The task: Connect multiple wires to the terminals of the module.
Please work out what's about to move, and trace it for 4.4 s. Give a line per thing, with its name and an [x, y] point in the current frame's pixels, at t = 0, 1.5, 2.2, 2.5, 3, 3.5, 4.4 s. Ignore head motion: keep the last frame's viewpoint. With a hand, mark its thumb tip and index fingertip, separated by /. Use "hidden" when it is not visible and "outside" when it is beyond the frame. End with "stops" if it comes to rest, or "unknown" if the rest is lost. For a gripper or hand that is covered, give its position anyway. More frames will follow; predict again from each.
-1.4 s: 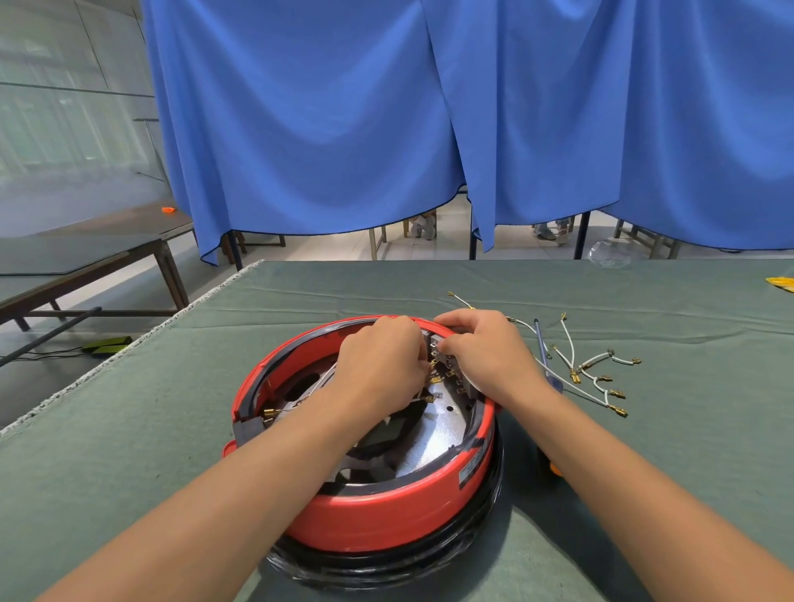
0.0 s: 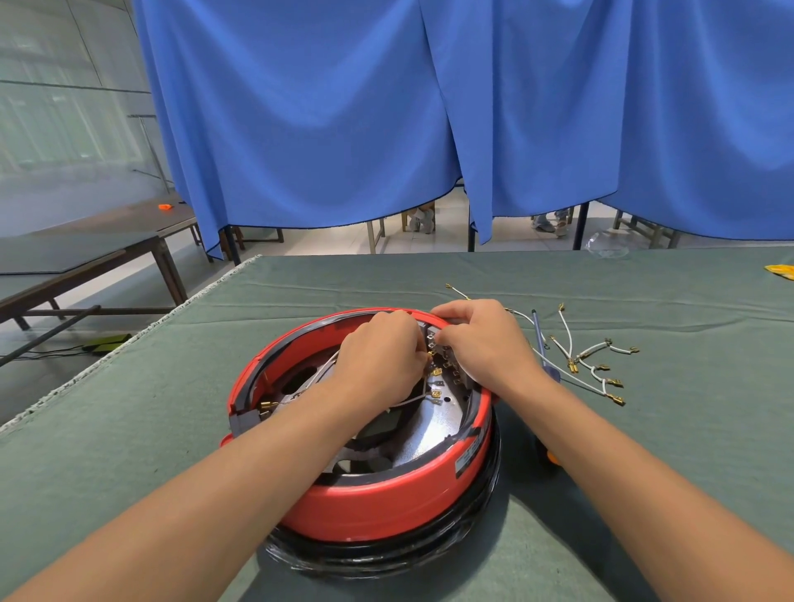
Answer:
left hand: [417, 343]/[421, 354] [422, 346]/[419, 353] [430, 346]/[420, 360] [432, 349]/[425, 362] [434, 347]/[426, 359] [445, 375]/[441, 367] [437, 363]/[435, 361]
right hand: [439, 336]/[421, 318] [442, 335]/[436, 329] [440, 330]/[434, 308] [454, 322]/[446, 330] [443, 332]/[445, 323] [439, 330]/[447, 325] [437, 327]/[446, 326]

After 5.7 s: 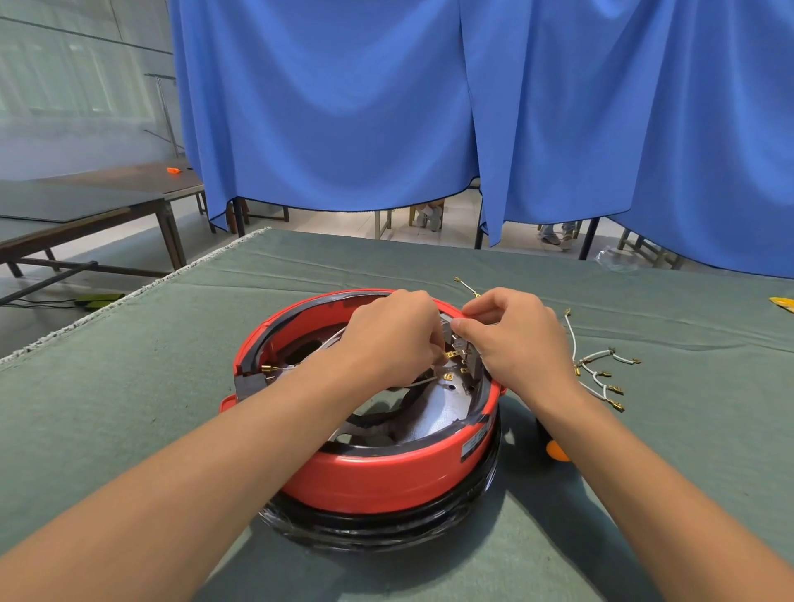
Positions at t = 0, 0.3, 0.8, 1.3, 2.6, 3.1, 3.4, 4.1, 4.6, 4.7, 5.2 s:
left hand: [444, 349]/[444, 346] [444, 349]/[445, 347] [444, 351]/[441, 353] [447, 349]/[447, 352] [442, 341]/[439, 348] [446, 343]/[442, 355] [449, 343]/[444, 360] [439, 342]/[430, 339] [434, 325]/[434, 322] [440, 320]/[446, 325] [466, 375]/[458, 366]

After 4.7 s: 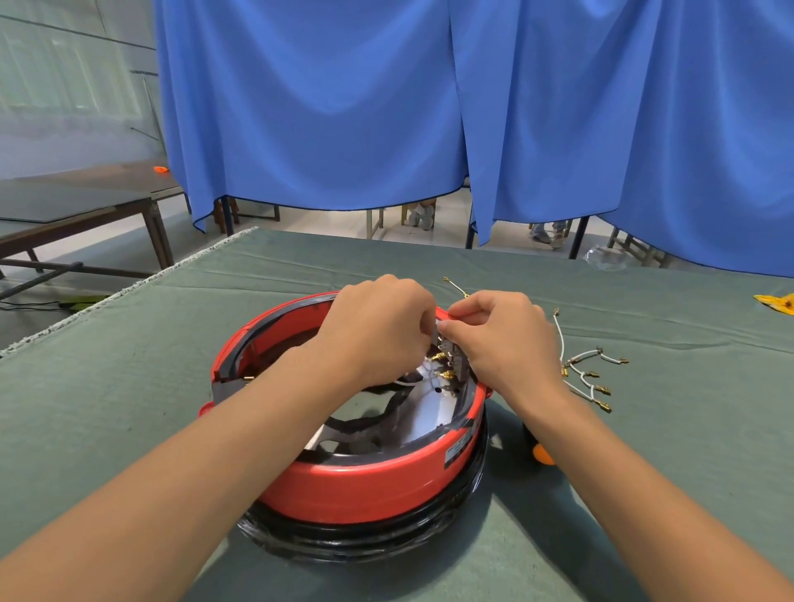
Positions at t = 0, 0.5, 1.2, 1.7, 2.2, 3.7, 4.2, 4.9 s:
left hand: [427, 322]/[433, 326] [453, 377]/[445, 368] [442, 368]/[441, 371] [440, 369]/[440, 369] [439, 366]/[439, 366] [441, 363]/[444, 365] [445, 365]/[441, 373] [448, 363]/[446, 372]
right hand: [440, 318]/[444, 315] [440, 317]/[443, 312] [440, 316]/[444, 313] [439, 316]/[444, 311] [440, 316]/[443, 313] [442, 316]/[443, 312] [444, 313]/[472, 322] [444, 312]/[476, 345]

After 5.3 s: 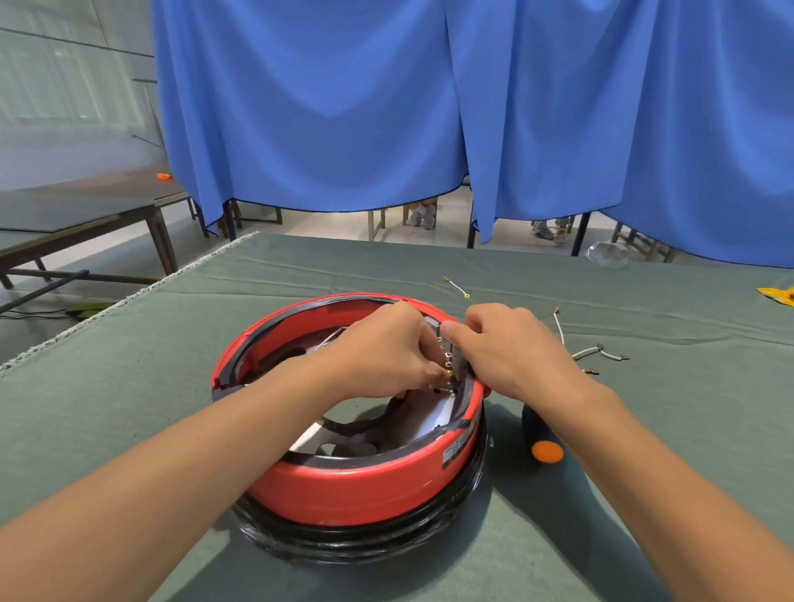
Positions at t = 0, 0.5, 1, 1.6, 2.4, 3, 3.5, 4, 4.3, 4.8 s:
round red and black cooker base: [350, 426] [348, 427] [351, 424] [379, 408] [393, 405] [414, 426] [426, 424] stops
long white wire with brass terminals: [331, 336] [331, 336] [331, 336] [331, 336] [380, 327] [344, 373] [342, 356] [345, 364] [337, 362] [337, 361]
left hand: [443, 373]/[443, 383] [436, 361]/[416, 391] [434, 363]/[416, 392] [348, 280]/[350, 311] [288, 341]/[332, 307] [292, 338]/[317, 298] [319, 327]/[341, 302] stops
right hand: [443, 314]/[473, 348] [440, 312]/[470, 347] [437, 315]/[470, 348] [451, 315]/[508, 331] [390, 322]/[399, 328] [329, 362]/[311, 357] [323, 351]/[329, 361] [329, 362]/[328, 368] [325, 355]/[318, 362] [330, 354]/[320, 362]

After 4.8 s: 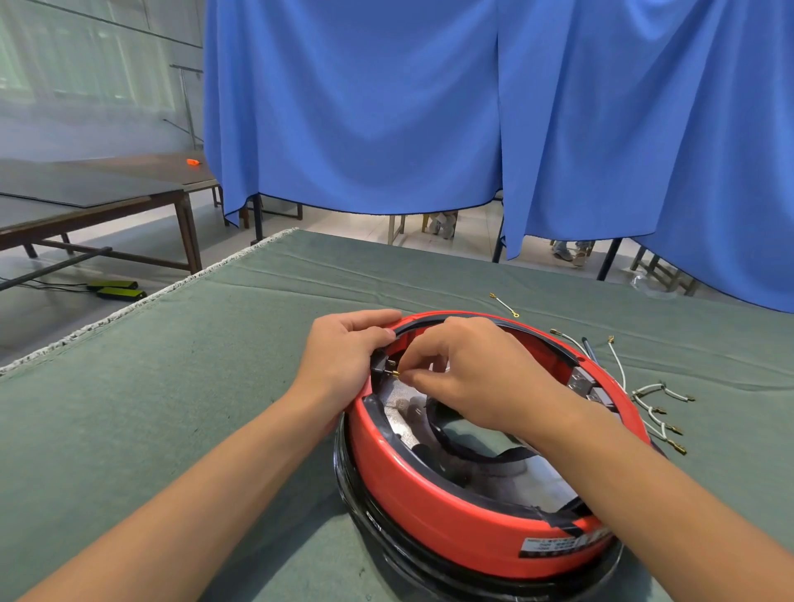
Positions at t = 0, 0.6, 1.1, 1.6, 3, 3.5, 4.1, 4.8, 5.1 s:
round red and black cooker base: [489, 452] [489, 453] [487, 454] [486, 456] [448, 411] stops
long white wire with brass terminals: [395, 372] [391, 373] [538, 379] hidden [442, 333] stops
white wire with ring terminal: [620, 365] [620, 365] [620, 365] [620, 365] [620, 365] [620, 365] [631, 312] [646, 328] [638, 343]
left hand: [390, 338]/[406, 315] [388, 337]/[404, 314] [388, 339]/[404, 316] [395, 355]/[406, 326] [601, 374]/[582, 353] [577, 354]/[575, 350] [580, 342]/[593, 342] [583, 365]/[588, 369] [619, 384]/[598, 371]
right hand: [402, 368]/[390, 375] [393, 368]/[388, 372] [394, 360]/[387, 369] [389, 358]/[395, 362] [632, 362]/[631, 372] [598, 387]/[610, 396] [637, 285]/[636, 294] [653, 316]/[660, 317] [583, 365]/[569, 356]

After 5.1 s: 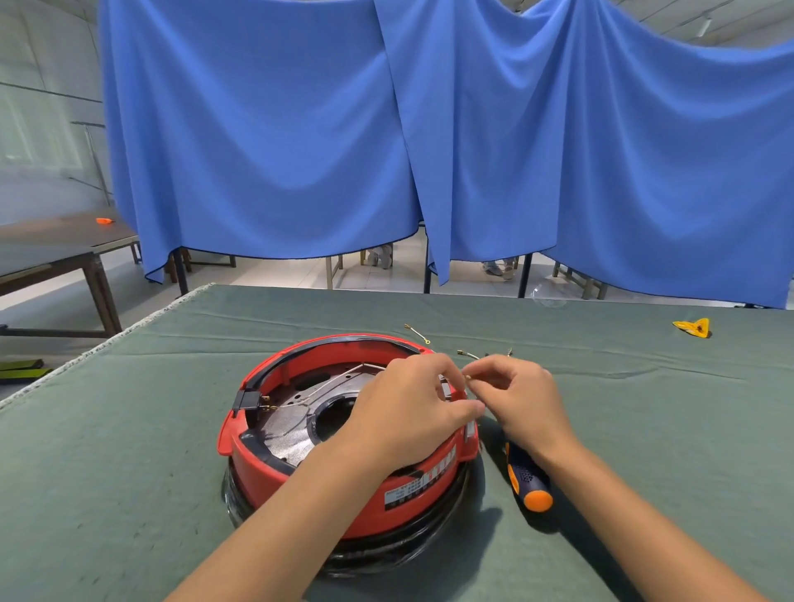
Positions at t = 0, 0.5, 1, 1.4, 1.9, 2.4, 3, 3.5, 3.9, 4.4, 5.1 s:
white wire with ring terminal: [517, 355] [516, 375] [516, 375] [527, 380] [486, 337] hidden hidden hidden hidden hidden [525, 392]
branched white wire with brass connectors: [520, 404] [520, 404] [520, 404] [520, 404] [507, 387] [435, 353] [428, 362] [447, 362] [420, 368] [389, 370] [364, 392]
left hand: [487, 398]/[472, 388] [480, 399]/[467, 385] [480, 397]/[468, 385] [480, 396]/[468, 385] [460, 378]/[464, 381] [411, 336]/[413, 340] [415, 343]/[428, 351] [444, 357]/[454, 353] [406, 348]/[415, 347] [407, 357]/[409, 366] [383, 379]/[385, 393]
right hand: [474, 382]/[460, 377] [529, 396]/[513, 384] [511, 393]/[530, 404] [531, 394]/[536, 408] [503, 349]/[499, 357] [445, 362]/[446, 364] [455, 364]/[444, 348] [449, 337]/[441, 370] [432, 355]/[433, 376] [438, 347]/[435, 360] [423, 355]/[408, 354]

